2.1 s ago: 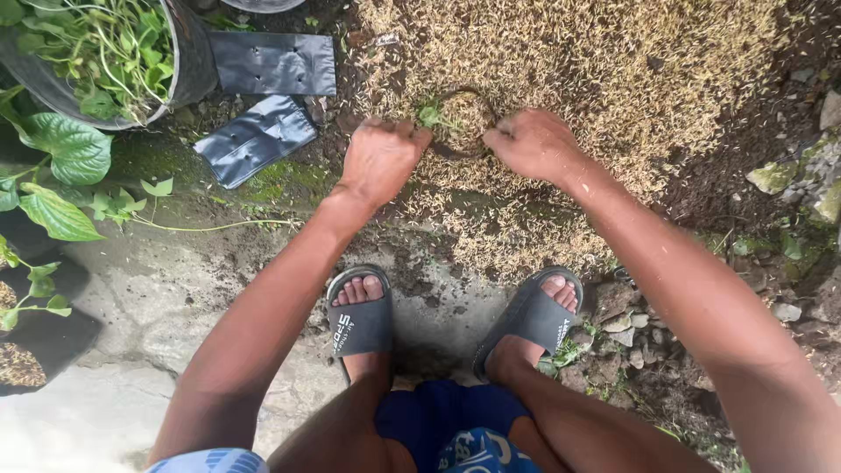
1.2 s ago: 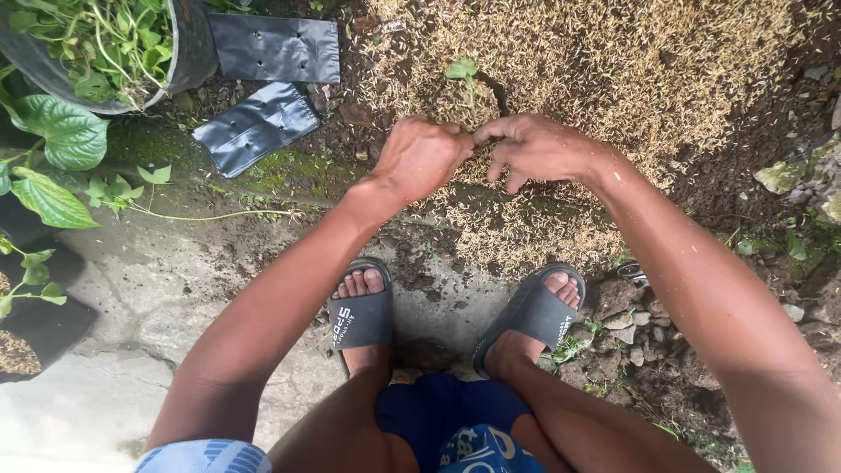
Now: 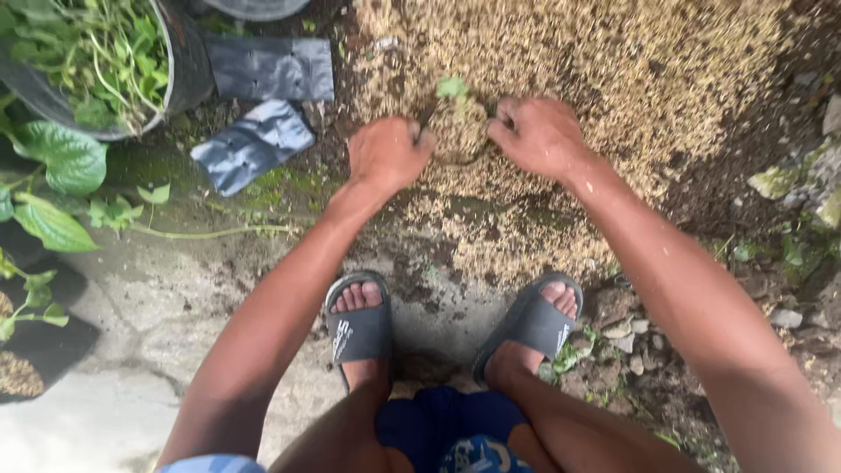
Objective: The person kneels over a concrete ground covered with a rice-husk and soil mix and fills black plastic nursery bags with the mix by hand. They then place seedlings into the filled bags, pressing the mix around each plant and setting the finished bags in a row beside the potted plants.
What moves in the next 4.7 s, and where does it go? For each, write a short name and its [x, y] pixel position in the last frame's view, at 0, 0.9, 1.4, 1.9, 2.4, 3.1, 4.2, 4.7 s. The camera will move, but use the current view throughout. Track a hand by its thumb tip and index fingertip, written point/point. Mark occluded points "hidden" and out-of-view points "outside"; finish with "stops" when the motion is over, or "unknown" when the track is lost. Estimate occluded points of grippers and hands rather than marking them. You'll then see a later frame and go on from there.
left hand: [427, 135]/[410, 163] [466, 139]/[458, 130] [456, 147]/[454, 136] [453, 142]/[459, 132] [454, 149]/[455, 134] [436, 127]/[417, 154] [442, 153]/[444, 150] [453, 135]/[450, 111]
right hand: [493, 125]/[504, 140] [548, 162]/[566, 121] [553, 103]/[549, 97] [484, 127]/[472, 101] [484, 152]/[493, 151] [504, 122]/[515, 136] [478, 159]/[493, 158] [493, 133]/[492, 108]

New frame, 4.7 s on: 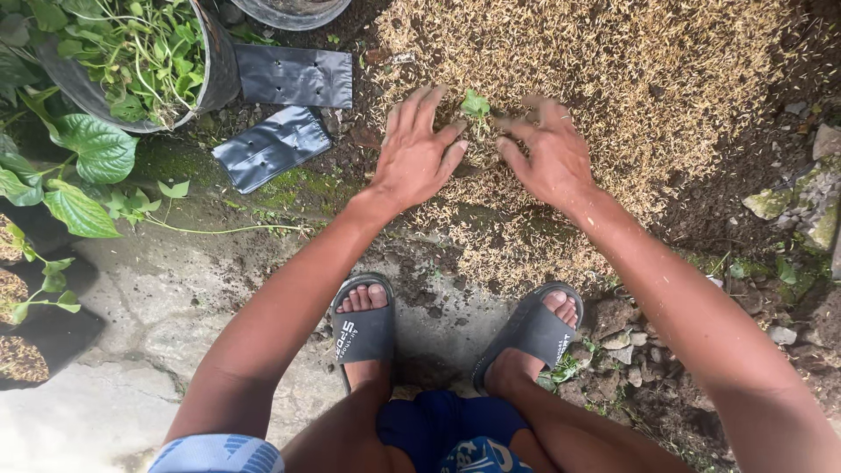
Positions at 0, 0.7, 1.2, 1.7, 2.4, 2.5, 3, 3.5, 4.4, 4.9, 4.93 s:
filled black nursery bag with seedling: [478, 139] [482, 139] [455, 154] [155, 385] [46, 408] [38, 409] stops
left hand: [463, 146]/[461, 124] [450, 138]/[437, 156] [430, 161]/[426, 173] [185, 395]/[200, 378] [79, 404]/[98, 396] [72, 405]/[93, 395] [104, 403]/[139, 376] [344, 267]/[316, 245] [393, 177]/[404, 156] [475, 138]/[466, 99] [456, 144]/[448, 110]
right hand: [501, 145]/[500, 122] [512, 142]/[525, 155] [527, 138]/[543, 137] [537, 164]/[551, 158] [541, 155]/[556, 151] [539, 155]/[553, 149] [546, 161]/[525, 128] [505, 137]/[468, 109] [617, 100]/[640, 84] [614, 116]/[639, 84] [593, 133]/[617, 97]

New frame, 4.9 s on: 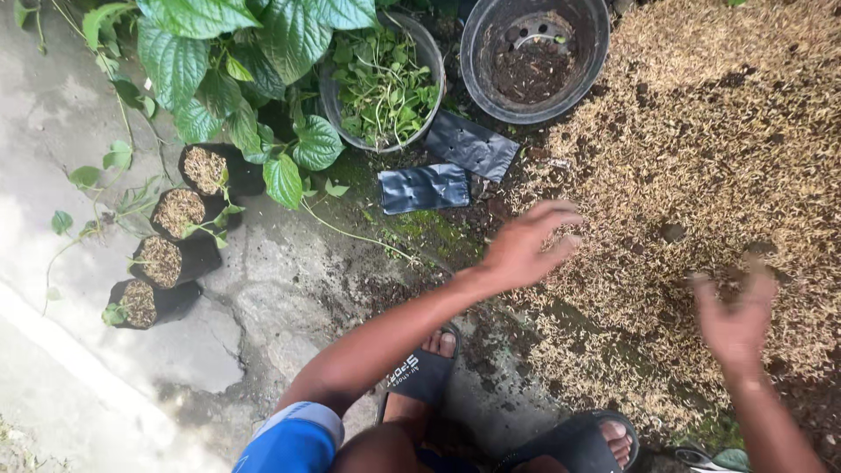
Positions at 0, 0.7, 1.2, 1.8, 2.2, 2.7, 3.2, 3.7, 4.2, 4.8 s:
empty black plastic nursery bag: [472, 146] [480, 148] [535, 274] [488, 277] [488, 277] [490, 277] [513, 273] stops
left hand: [576, 241]/[578, 211] [447, 136]/[440, 140] [516, 310]/[506, 307] [479, 304]/[472, 306] [474, 306]/[467, 306] [480, 305]/[471, 307] [488, 295]/[480, 299] [479, 297]/[473, 302] [478, 299]/[470, 304] [486, 298]/[478, 303]
right hand: [700, 283]/[734, 260] [611, 303]/[630, 273] [515, 302]/[521, 301] [734, 235]/[757, 225] [752, 228]/[742, 211] [660, 256]/[660, 260] [705, 309]/[703, 312] [746, 270]/[745, 270] [765, 281]/[767, 285] [728, 362]/[762, 353]

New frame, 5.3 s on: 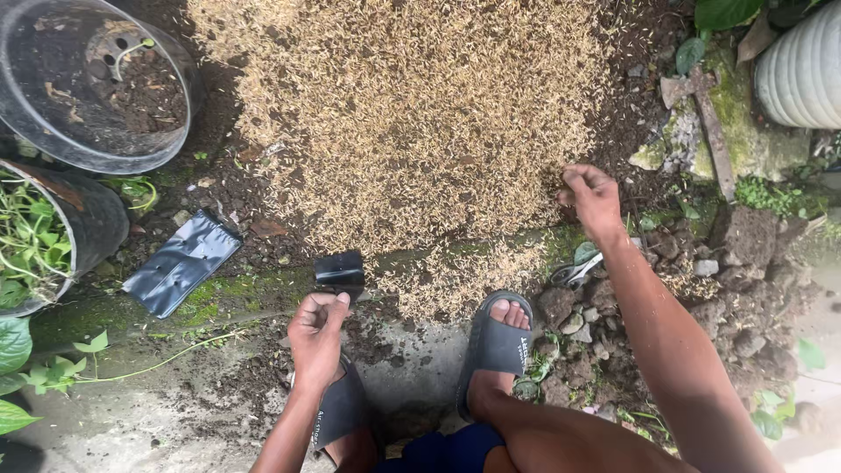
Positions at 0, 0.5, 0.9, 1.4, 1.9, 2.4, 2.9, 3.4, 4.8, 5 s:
left hand: [342, 299]/[340, 307] [345, 302]/[343, 311] [344, 304]/[342, 312] [359, 299]/[356, 308] [342, 303]/[341, 312] [343, 308]/[341, 317] [351, 306]/[348, 315] stops
right hand: [566, 170]/[562, 166] [559, 98]/[533, 114] [591, 223]/[589, 200] [504, 224]/[487, 205] [501, 159]/[497, 149] [477, 232]/[476, 203] [474, 224]/[474, 206] [450, 160]/[444, 164] [407, 170]/[413, 167] [415, 158]/[406, 143]

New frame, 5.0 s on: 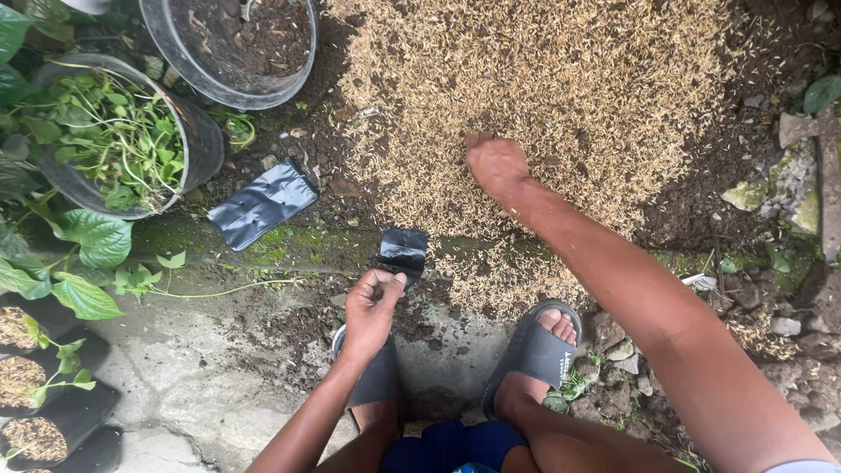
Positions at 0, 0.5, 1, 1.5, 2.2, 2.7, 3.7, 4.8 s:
empty black plastic nursery bag: [402, 251] [404, 250] [422, 231] [407, 218] [406, 205] [404, 206] [395, 232] [422, 260]
left hand: [401, 278]/[399, 288] [391, 278]/[385, 291] [415, 243]/[408, 226] [418, 245]/[411, 247] [395, 244]/[388, 235] [400, 252]/[396, 243] [392, 245]/[386, 248] [379, 228]/[384, 243]
right hand: [491, 148]/[484, 131] [668, 354]/[656, 313] [480, 251]/[484, 240] [420, 235]/[417, 232] [420, 246]/[417, 233] [418, 253]/[416, 240] [418, 247]/[418, 241] [417, 220]/[418, 226]

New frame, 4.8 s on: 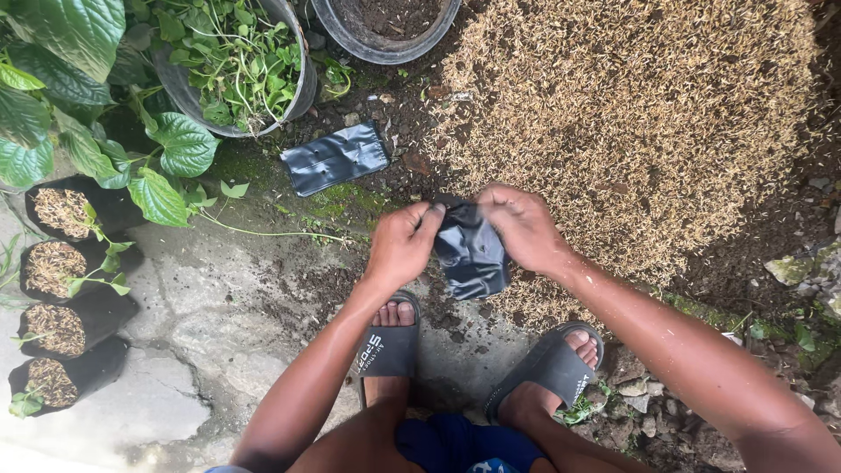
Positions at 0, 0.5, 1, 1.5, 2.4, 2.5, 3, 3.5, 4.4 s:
empty black plastic nursery bag: [470, 250] [467, 203] [466, 225] [456, 181] [460, 233] [452, 232] [459, 235] [454, 248] [469, 249]
left hand: [436, 209]/[433, 225] [421, 198]/[440, 217] [450, 217]/[443, 232] [455, 222]/[452, 237] [438, 249]/[425, 251] [431, 249]/[420, 248] [432, 248]/[420, 247] [422, 242]/[412, 229] [410, 212]/[413, 226]
right hand: [479, 209]/[476, 215] [479, 220]/[489, 223] [467, 242]/[486, 240] [471, 223]/[484, 207] [468, 244]/[452, 224] [462, 260]/[447, 223] [478, 249]/[460, 233] [472, 283]/[453, 251] [456, 272]/[439, 242]

